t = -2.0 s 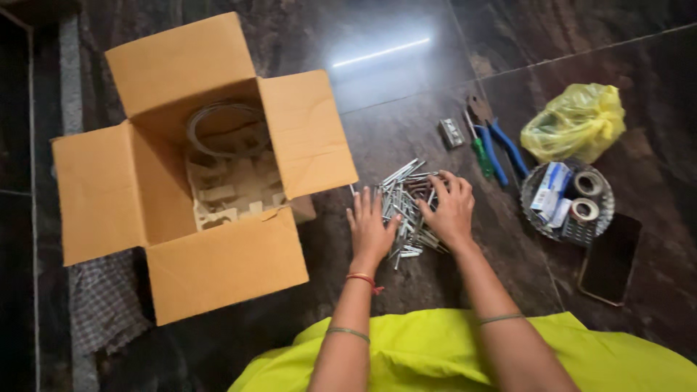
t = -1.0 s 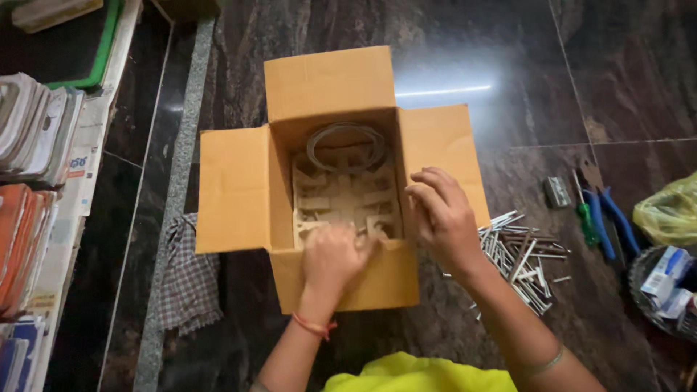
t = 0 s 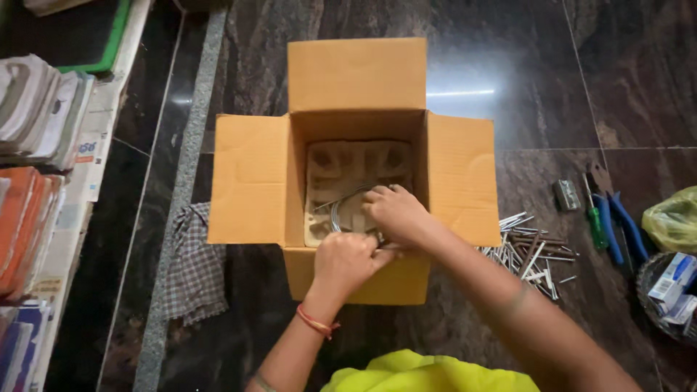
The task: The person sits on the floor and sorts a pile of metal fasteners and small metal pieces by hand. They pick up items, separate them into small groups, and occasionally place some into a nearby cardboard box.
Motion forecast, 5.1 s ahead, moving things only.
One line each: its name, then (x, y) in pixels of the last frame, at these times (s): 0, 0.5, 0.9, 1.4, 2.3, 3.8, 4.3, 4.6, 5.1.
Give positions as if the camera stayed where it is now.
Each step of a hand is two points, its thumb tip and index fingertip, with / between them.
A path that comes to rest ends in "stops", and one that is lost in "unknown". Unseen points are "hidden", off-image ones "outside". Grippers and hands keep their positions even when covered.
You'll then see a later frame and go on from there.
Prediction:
open cardboard box: (357, 180) (353, 189) (357, 188) (356, 187) (371, 200) (337, 186) stops
coil of grey wire: (362, 216) (354, 213) (354, 155) (359, 154) (384, 171) stops
pile of mixed nails and fasteners: (527, 255) (527, 255) (527, 255) (527, 255) (527, 255) (499, 267) (504, 276) stops
left hand: (400, 254)/(368, 256) (405, 262)/(369, 264) (410, 263)/(375, 264) (409, 261)/(375, 261) (426, 254)/(382, 218) (501, 268)/(473, 234) (509, 284)/(491, 249) (481, 274)/(475, 243) (484, 273)/(478, 239)
right hand: (379, 230)/(366, 211) (383, 223)/(374, 210) (371, 143)/(371, 131) (394, 137)/(393, 140) (526, 275)/(531, 256) (503, 250)/(506, 223) (524, 282)/(529, 251) (557, 299)/(576, 269) (548, 264)/(555, 244)

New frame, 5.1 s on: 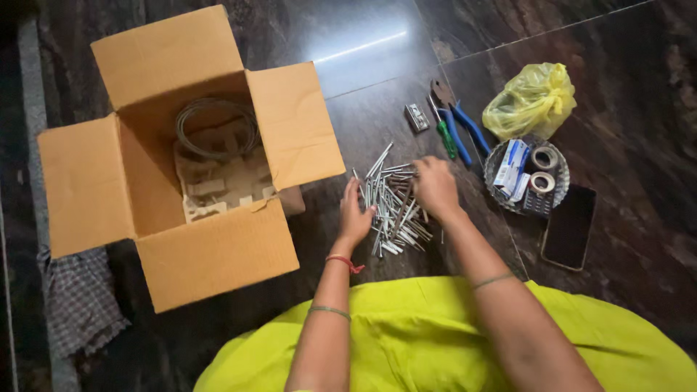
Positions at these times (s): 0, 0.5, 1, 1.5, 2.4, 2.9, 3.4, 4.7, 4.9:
bunch of long silver nails: hidden hidden hidden hidden (343, 189) (351, 197) (355, 199) (399, 220) (389, 211)
left hand: (373, 207)/(358, 180) (374, 204)/(367, 178) (373, 203)/(364, 183) (397, 217)/(394, 209) (347, 190)/(351, 185) (355, 199)/(361, 197) (357, 200)/(364, 198) (401, 211)/(409, 207) (392, 204)/(397, 198)
right hand: (414, 181)/(414, 162) (394, 164)/(389, 156) (418, 198)/(417, 193) (401, 218)/(402, 211) (386, 201)/(380, 184) (376, 206)/(377, 175) (390, 190)/(389, 174) (405, 194)/(404, 178) (414, 189)/(409, 174)

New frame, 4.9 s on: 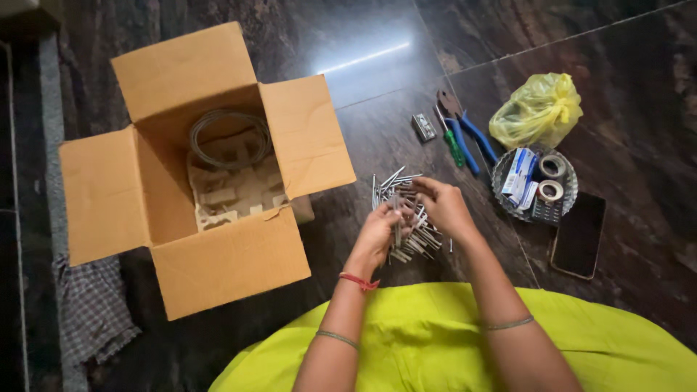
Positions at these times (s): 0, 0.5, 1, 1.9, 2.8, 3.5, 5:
bunch of long silver nails: (396, 218) (387, 214) (388, 216) (394, 218) (380, 214) (376, 214) (359, 214)
left hand: (399, 210)/(404, 205) (387, 206)/(387, 200) (388, 208)/(389, 201) (388, 211)/(393, 203) (377, 199)/(381, 199) (377, 205)/(377, 200) (361, 203)/(358, 198)
right hand: (421, 195)/(416, 180) (426, 208)/(428, 202) (419, 209)/(430, 203) (395, 208)/(394, 197) (399, 203)/(395, 188) (404, 219)/(414, 212) (438, 214)/(432, 202)

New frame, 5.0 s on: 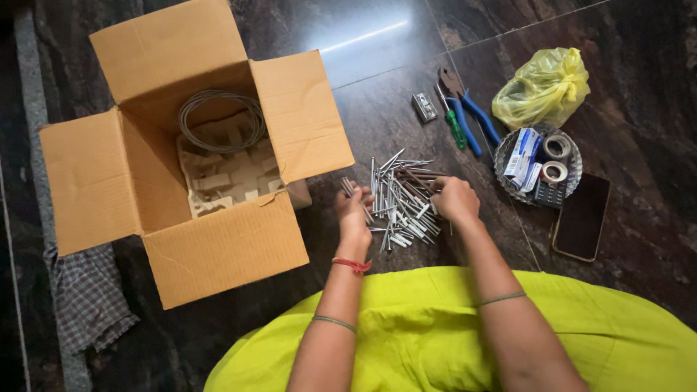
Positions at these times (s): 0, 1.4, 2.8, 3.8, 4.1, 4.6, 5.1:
pile of mixed nails and fasteners: (404, 199) (404, 202) (418, 210) stops
bunch of long silver nails: (357, 200) (356, 201) (360, 206) (372, 207) (374, 211) (373, 204) (377, 199)
left hand: (359, 189)/(356, 183) (356, 193)/(355, 188) (341, 184)/(355, 188) (360, 182)/(369, 188) (364, 185)/(369, 184) (361, 187)/(367, 184) (357, 181)/(375, 178)
right hand: (438, 199)/(432, 187) (373, 180)/(370, 156) (443, 247)/(447, 218) (406, 201)/(411, 195) (409, 200)/(411, 191) (432, 166)/(433, 163) (403, 196)/(407, 197)

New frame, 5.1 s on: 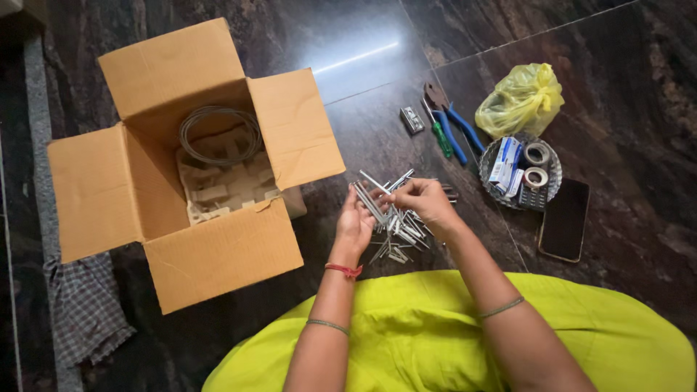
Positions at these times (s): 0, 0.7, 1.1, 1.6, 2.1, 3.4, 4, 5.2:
bunch of long silver nails: (369, 204) (369, 198) (393, 220) (397, 227) (387, 223) (360, 210) stops
left hand: (350, 186)/(368, 183) (364, 188)/(366, 183) (397, 208)/(403, 206) (404, 216)/(410, 210) (385, 202)/(388, 198) (356, 194)/(356, 193) (361, 195)/(363, 196) (360, 194)/(363, 197)
right hand: (394, 199)/(397, 200) (386, 205)/(389, 204) (397, 185)/(391, 180) (396, 184)/(383, 202) (403, 177)/(391, 182) (398, 214)/(404, 207) (409, 198)/(415, 198) (397, 219)/(384, 209)

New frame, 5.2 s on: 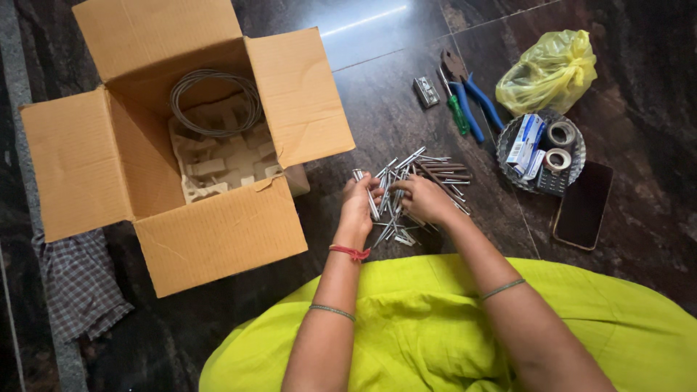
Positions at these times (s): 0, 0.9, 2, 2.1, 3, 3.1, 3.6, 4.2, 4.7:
bunch of long silver nails: (368, 195) (370, 198) (373, 198) (374, 198) (378, 199) (379, 198) (378, 194) (383, 191) (383, 190)
left hand: (367, 174)/(370, 176) (373, 178)/(372, 177) (376, 172)/(379, 178) (376, 172)/(380, 178) (382, 176)/(385, 179) (383, 176)/(385, 179) (379, 178)/(380, 171) (373, 173)/(382, 168) (372, 173)/(382, 168)
right hand: (406, 201)/(393, 190) (399, 190)/(410, 192) (401, 196)/(407, 191) (400, 192)/(408, 194) (400, 192)/(408, 195) (402, 192)/(409, 193) (407, 186)/(408, 188) (395, 192)/(397, 189) (393, 191)/(394, 185)

